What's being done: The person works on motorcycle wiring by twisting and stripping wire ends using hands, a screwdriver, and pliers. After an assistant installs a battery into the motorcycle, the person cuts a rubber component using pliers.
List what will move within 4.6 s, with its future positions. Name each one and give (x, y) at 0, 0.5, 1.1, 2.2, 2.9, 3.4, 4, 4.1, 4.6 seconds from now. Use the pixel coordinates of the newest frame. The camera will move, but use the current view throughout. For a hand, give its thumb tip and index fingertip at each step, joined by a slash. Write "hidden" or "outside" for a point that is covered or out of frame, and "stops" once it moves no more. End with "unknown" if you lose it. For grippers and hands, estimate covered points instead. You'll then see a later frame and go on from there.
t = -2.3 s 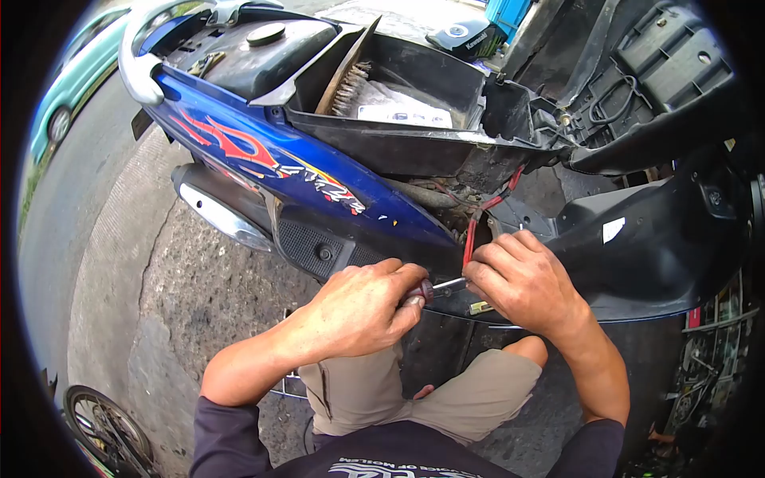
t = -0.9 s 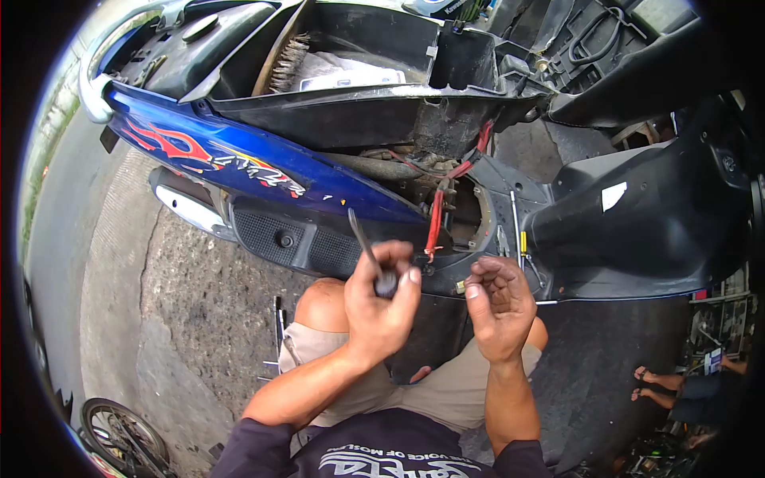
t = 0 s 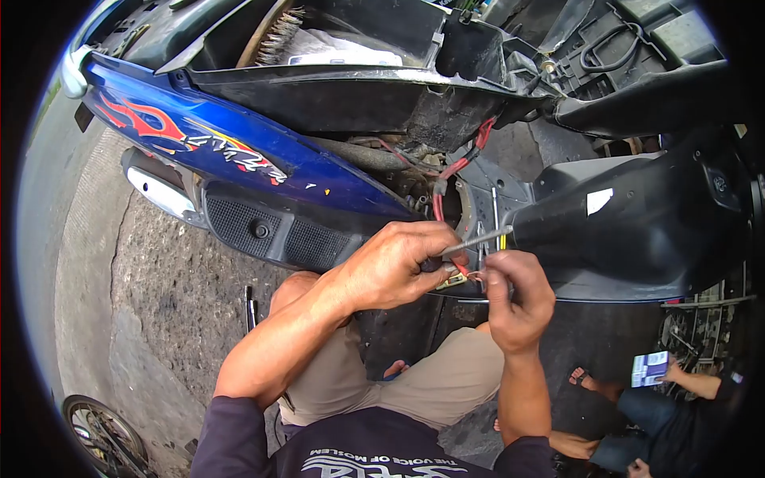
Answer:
screwdriver with dark red handle: (452, 250) (464, 273) (456, 273) (456, 272) (443, 272) (416, 259) (412, 256) (415, 262) (412, 256)
small yellow-handled screwdriver: (502, 244) (502, 244) (502, 244) (502, 244) (502, 244) (502, 244) (505, 248) (517, 244) (500, 329)
right hand: (477, 280)/(479, 274) (475, 285)/(470, 281) (472, 284)/(471, 278) (480, 281)/(472, 275) (473, 275)/(469, 269) (461, 292)/(459, 286) (507, 257)/(507, 259) (521, 253)/(521, 252) (503, 306)/(506, 285)

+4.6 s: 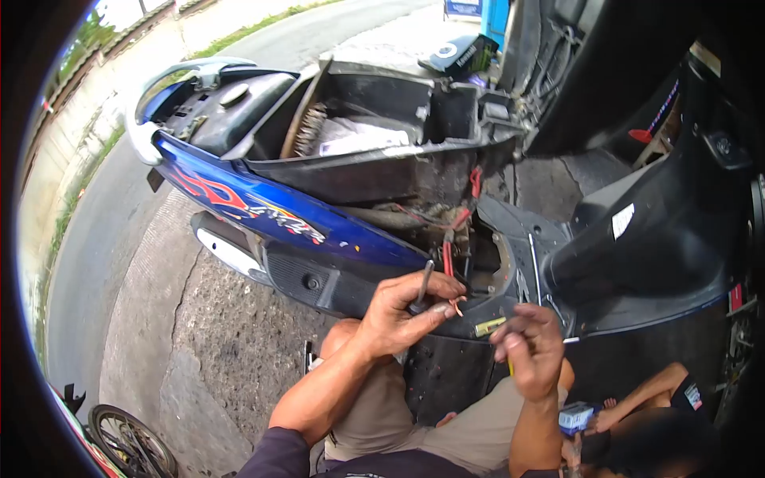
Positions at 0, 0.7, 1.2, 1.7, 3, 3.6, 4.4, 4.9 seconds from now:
screwdriver with dark red handle: (422, 293) (432, 288) (442, 296) (453, 293) (463, 316) (442, 297) (448, 302) (419, 312)
small yellow-handled screwdriver: (510, 356) (463, 309) (469, 317) hidden hidden (448, 330) (442, 334) hidden
left hand: (452, 310)/(454, 296) (456, 318)/(458, 304) (458, 319)/(459, 310) (461, 314)/(461, 303) (459, 325)/(460, 311) (455, 315)/(454, 303) (457, 318)/(458, 305) (451, 330)/(457, 320)
right hand: (513, 335)/(513, 314) (486, 325)/(476, 308) (485, 326)/(488, 311) (475, 316)/(479, 308) (476, 307)/(478, 313) (470, 314)/(474, 300) (473, 322)/(479, 303) (470, 322)/(465, 336)

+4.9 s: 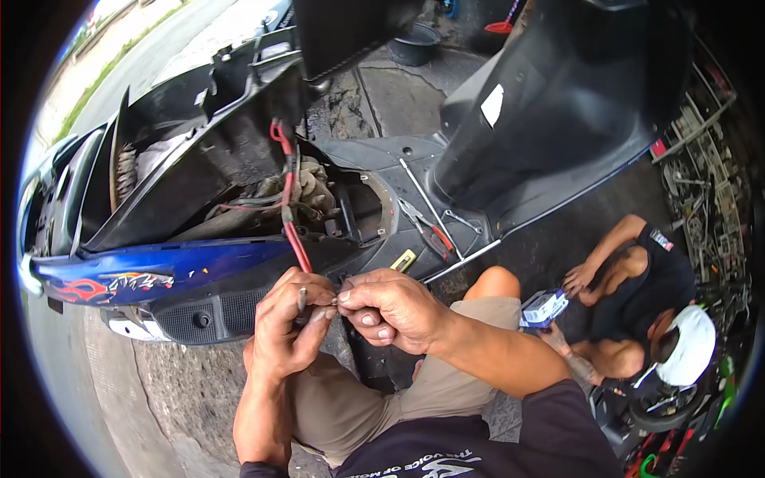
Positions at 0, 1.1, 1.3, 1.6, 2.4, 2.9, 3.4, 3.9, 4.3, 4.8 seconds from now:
screwdriver with dark red handle: (301, 301) (286, 380) (290, 378) (290, 378) hidden hidden hidden hidden hidden hidden
red wire pair with bare ends: (295, 241) (290, 254) (290, 254) (290, 254) (290, 254) (293, 245) (295, 243) (304, 247) (311, 252) (313, 248)
small yellow-handled screwdriver: hidden (333, 281) (333, 281) (333, 281) (344, 298) (352, 309) (348, 310) (357, 273) (377, 290) hidden
orange-handled combination pliers: hidden (313, 362) (313, 362) (313, 362) (355, 342) (431, 301) (404, 289) (407, 300) (412, 344) (431, 319)
left hand: (332, 310)/(329, 299) (292, 390)/(277, 388) (316, 410)/(297, 407) (308, 430)/(299, 427) (279, 304)/(278, 280) (300, 281)/(328, 287) (304, 278)/(330, 294) (323, 286)/(335, 294) (335, 307)/(350, 304) (340, 294)/(350, 299)
right hand: (345, 293)/(349, 310) (409, 300)/(413, 302) (403, 322)/(405, 325) (332, 366)/(340, 356) (358, 375)/(367, 378) (450, 338)/(437, 302) (439, 295)/(419, 272) (447, 303)/(432, 281) (474, 367)/(460, 377) (456, 353)/(444, 320)

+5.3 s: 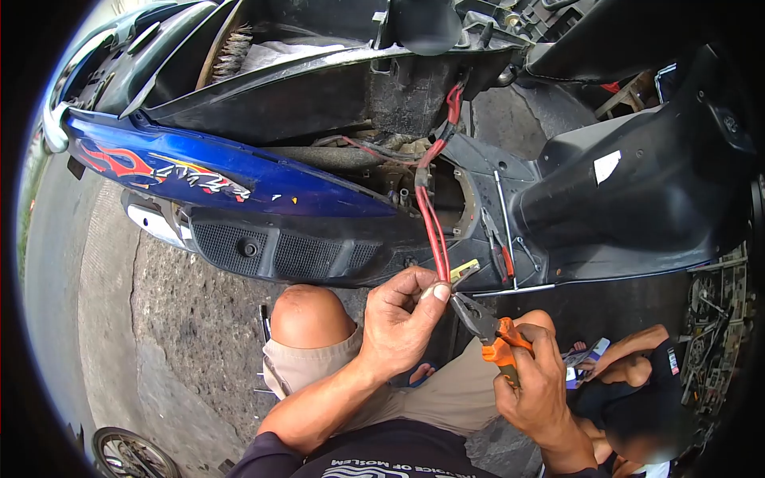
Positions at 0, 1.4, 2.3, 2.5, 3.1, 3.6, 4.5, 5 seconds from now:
red wire pair with bare ends: (432, 227) (425, 232) (430, 223) (452, 261) (425, 177) (424, 190) (420, 188) (428, 188)
small yellow-handled screwdriver: hidden (437, 282) (441, 318) (449, 297) (472, 232) (497, 228) (460, 343) (476, 338)
orange-handled combination pliers: (497, 338) (516, 251) (528, 247) stops
left hand: (445, 286)/(446, 292) (447, 306)/(436, 296) (436, 294)/(441, 277) (433, 275)/(446, 239) (459, 295)/(473, 276) (450, 299)/(473, 276) (462, 281)/(474, 263) (469, 283)/(483, 267)
right hand: (505, 374)/(507, 342) (513, 269)/(524, 259) (461, 299)/(457, 275) (471, 295)/(464, 281) (477, 264)/(503, 239) (500, 246)/(479, 221) (469, 346)/(462, 319) (496, 288)/(495, 268)

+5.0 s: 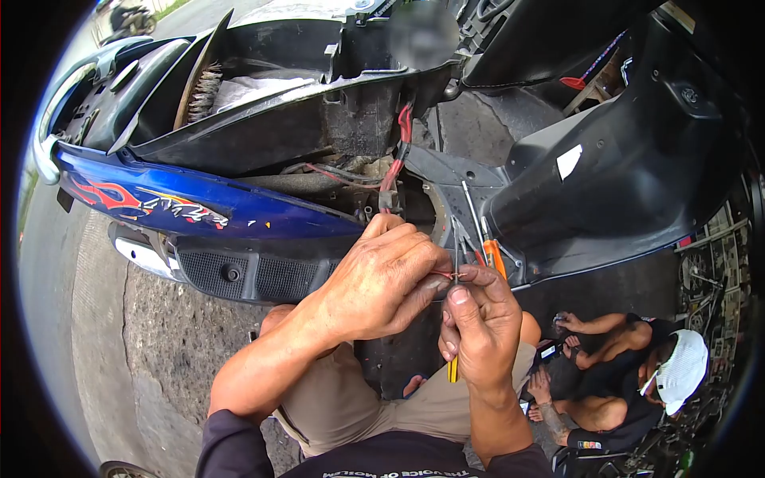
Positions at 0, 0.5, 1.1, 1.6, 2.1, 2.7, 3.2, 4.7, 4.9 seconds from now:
red wire pair with bare ends: (386, 203) (384, 200) (384, 200) (391, 198) (385, 194) (390, 197) (392, 193) (410, 190) (412, 190)
small yellow-handled screwdriver: (454, 341) (461, 352) (470, 340) (466, 336) (460, 347) (466, 342) (492, 356) hidden hidden
left hand: (433, 286)/(442, 270) (429, 288)/(438, 267) (428, 286)/(439, 268) (439, 280)/(438, 269) (446, 287)/(445, 267) (442, 290)/(440, 273) (460, 270)/(466, 259) (464, 269)/(462, 270) (471, 266)/(467, 271)
right hand: (458, 288)/(457, 270) (453, 288)/(449, 270) (461, 281)/(461, 257) (461, 284)/(462, 268) (464, 286)/(464, 264) (471, 275)/(468, 261) (506, 270)/(498, 262) (489, 278)/(487, 265) (484, 278)/(490, 262)

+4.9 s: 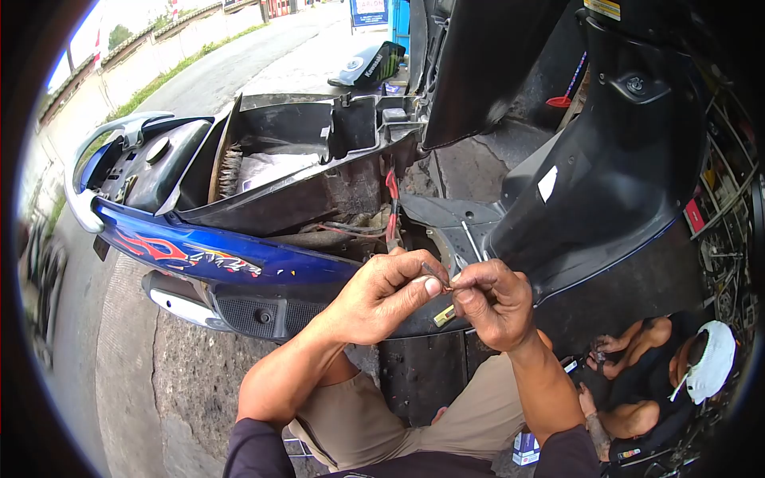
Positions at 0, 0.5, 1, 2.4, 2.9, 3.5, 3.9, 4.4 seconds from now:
small yellow-handled screwdriver: hidden (474, 266) (469, 243) hidden (446, 317) (441, 329) (438, 336) (440, 321)
left hand: (439, 282)/(441, 289) (442, 299)/(442, 297) (445, 306)/(448, 299) (438, 307)/(443, 296) (439, 300)/(440, 296) stops
right hand: (456, 292)/(458, 279) (474, 259)/(486, 236) (465, 231)/(461, 207) (464, 302)/(467, 297) (455, 302)/(462, 297) (467, 294)/(459, 305) (462, 307)/(463, 307) (472, 294)/(468, 296)

